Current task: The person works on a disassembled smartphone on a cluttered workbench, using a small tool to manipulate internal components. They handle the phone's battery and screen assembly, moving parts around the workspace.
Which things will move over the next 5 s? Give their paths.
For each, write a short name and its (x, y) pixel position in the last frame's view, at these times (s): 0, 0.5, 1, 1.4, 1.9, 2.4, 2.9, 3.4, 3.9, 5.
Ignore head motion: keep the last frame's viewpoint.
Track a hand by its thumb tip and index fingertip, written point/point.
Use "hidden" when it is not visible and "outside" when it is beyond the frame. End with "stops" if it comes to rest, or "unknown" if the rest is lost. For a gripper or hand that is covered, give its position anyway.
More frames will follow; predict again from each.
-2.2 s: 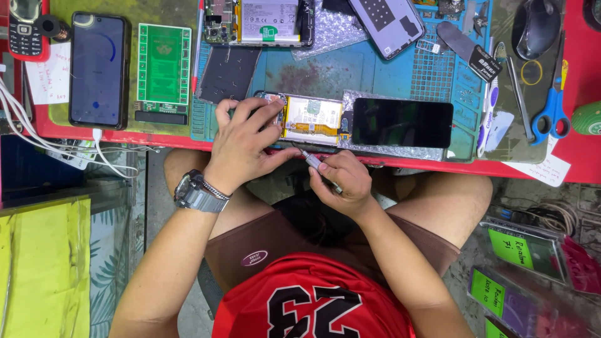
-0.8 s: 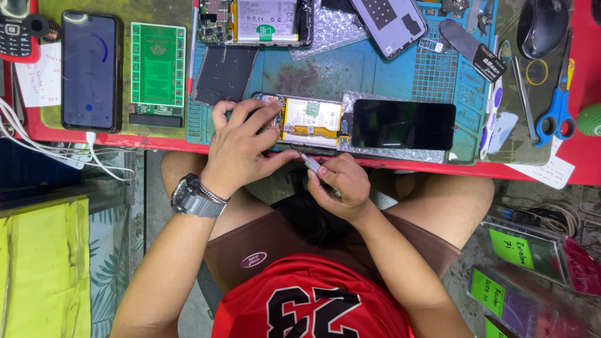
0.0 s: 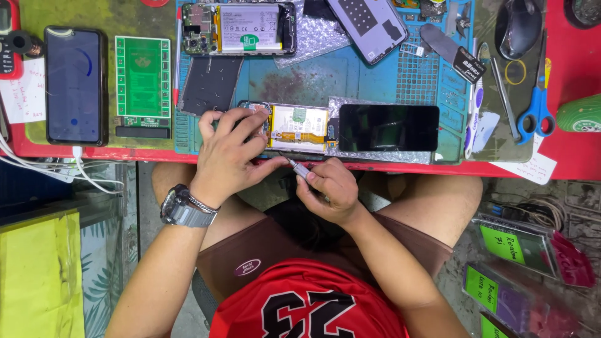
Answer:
small silver screwdriver: (306, 177) (306, 176) (305, 176) (305, 176) (305, 176) (305, 176) (305, 175) (305, 175) (388, 192) (501, 130)
left hand: (289, 157)/(263, 147) (288, 157)/(264, 146) (288, 157)/(264, 146) (288, 157)/(264, 146) (288, 157)/(264, 146) (288, 157)/(264, 146) (288, 156)/(264, 146) (288, 157)/(264, 146) (288, 157)/(262, 144) (280, 147)/(266, 140)
right hand: (299, 176)/(307, 180) (300, 174)/(307, 180) (299, 175)/(306, 180) (299, 176)/(305, 180) (299, 175)/(306, 180) (299, 175)/(306, 180) (299, 175)/(305, 180) (299, 175)/(305, 180) (380, 190)/(387, 189) (382, 156)/(373, 107)

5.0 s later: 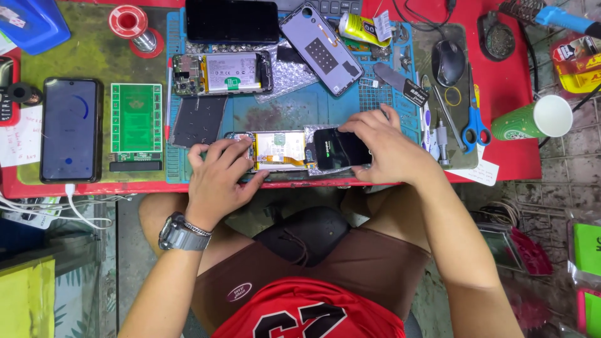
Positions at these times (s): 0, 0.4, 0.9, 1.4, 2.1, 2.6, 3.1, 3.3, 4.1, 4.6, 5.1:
flat metal pry tool with black handle: (401, 84) (401, 84) (401, 84) (401, 84) (401, 84) (401, 84) (401, 84) (401, 84) (401, 84) (384, 71) (396, 78)
white and purple toothbrush: (426, 127) (426, 127) (426, 127) (426, 127) (426, 127) (426, 127) (426, 127) (426, 127) (439, 109) hidden hidden
right hand: (355, 171)/(343, 131) (342, 168)/(343, 130) (338, 172)/(336, 129) (348, 168)/(333, 126) (328, 174)/(325, 132) (339, 171)/(328, 135) (345, 186)/(346, 169) (420, 149)/(415, 140) (437, 123)/(441, 121) (381, 91)/(379, 82) (370, 96)/(379, 88)

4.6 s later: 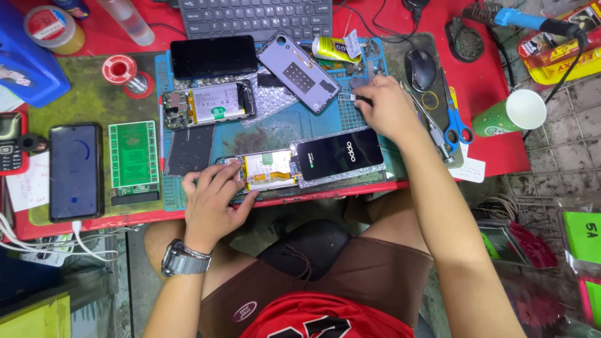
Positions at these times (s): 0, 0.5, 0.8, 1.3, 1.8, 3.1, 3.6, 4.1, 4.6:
flat metal pry tool with black handle: (358, 84) (368, 91) (375, 96) stops
small SIM card tray: (347, 97) (347, 99) (372, 106) (386, 113) stops
right hand: (359, 103)/(356, 94) (351, 108)/(359, 100) (373, 114)/(381, 107) (387, 119)/(391, 114) (414, 112)/(413, 112) (322, 221)/(332, 224) (320, 230)/(328, 227) (348, 179)/(334, 142) (340, 182)/(329, 142)

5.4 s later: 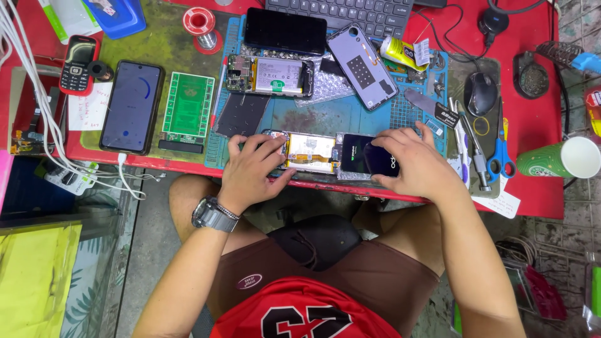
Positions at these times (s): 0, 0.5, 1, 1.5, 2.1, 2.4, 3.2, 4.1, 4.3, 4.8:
green circuit board: (188, 111) (188, 111) (188, 111) (188, 111) (188, 111) (188, 111) (184, 111) (164, 102) (182, 90) (346, 143)
left hand: (294, 168)/(282, 161) (291, 170)/(282, 161) (253, 102)/(251, 70) (245, 153)/(215, 131) (247, 151)/(216, 136) (245, 150)/(216, 134) (199, 153)/(182, 149) (194, 148)/(183, 134) (218, 153)/(197, 157) (330, 208)/(336, 195)
right hand: (376, 179)/(374, 144) (320, 245)/(319, 235) (322, 223)/(329, 213) (323, 223)/(328, 213) (325, 223)/(328, 213) (327, 223)/(329, 213) (325, 223)/(329, 214) (324, 227)/(327, 216) (324, 234)/(324, 220) (337, 205)/(335, 170)

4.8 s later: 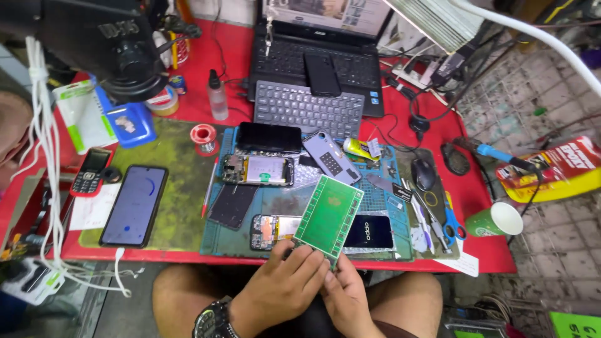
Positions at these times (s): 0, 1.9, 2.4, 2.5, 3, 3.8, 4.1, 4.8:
left hand: (322, 275)/(325, 263) (210, 218)/(203, 213) (213, 221)/(202, 217) (214, 222)/(202, 217) (211, 221)/(206, 211) (196, 217)/(202, 200) (199, 213)/(200, 199) (208, 211)/(207, 199)
right hand: (326, 274)/(320, 244) (418, 153)/(416, 156) unknown

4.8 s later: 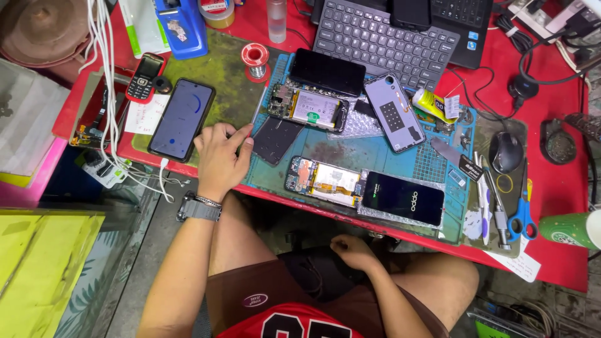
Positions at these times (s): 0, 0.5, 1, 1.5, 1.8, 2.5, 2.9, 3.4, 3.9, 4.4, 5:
left hand: (250, 142)/(251, 129) (254, 142)/(253, 127) (258, 143)/(254, 124) (257, 144)/(253, 125) (258, 144)/(253, 124) (258, 145)/(253, 124) (259, 145)/(253, 124) (258, 144)/(254, 123) (260, 144)/(253, 124) (306, 197)/(309, 172) (310, 197)/(313, 166)
right hand: (331, 242)/(330, 241) (332, 242)/(330, 242) (334, 242)/(333, 241) (331, 243)/(331, 242) (331, 243)/(331, 242) (333, 242)/(331, 241) (332, 243)/(331, 242) (334, 242)/(332, 242) (334, 242)/(333, 242) (399, 241)/(401, 218) (395, 220)/(394, 179)

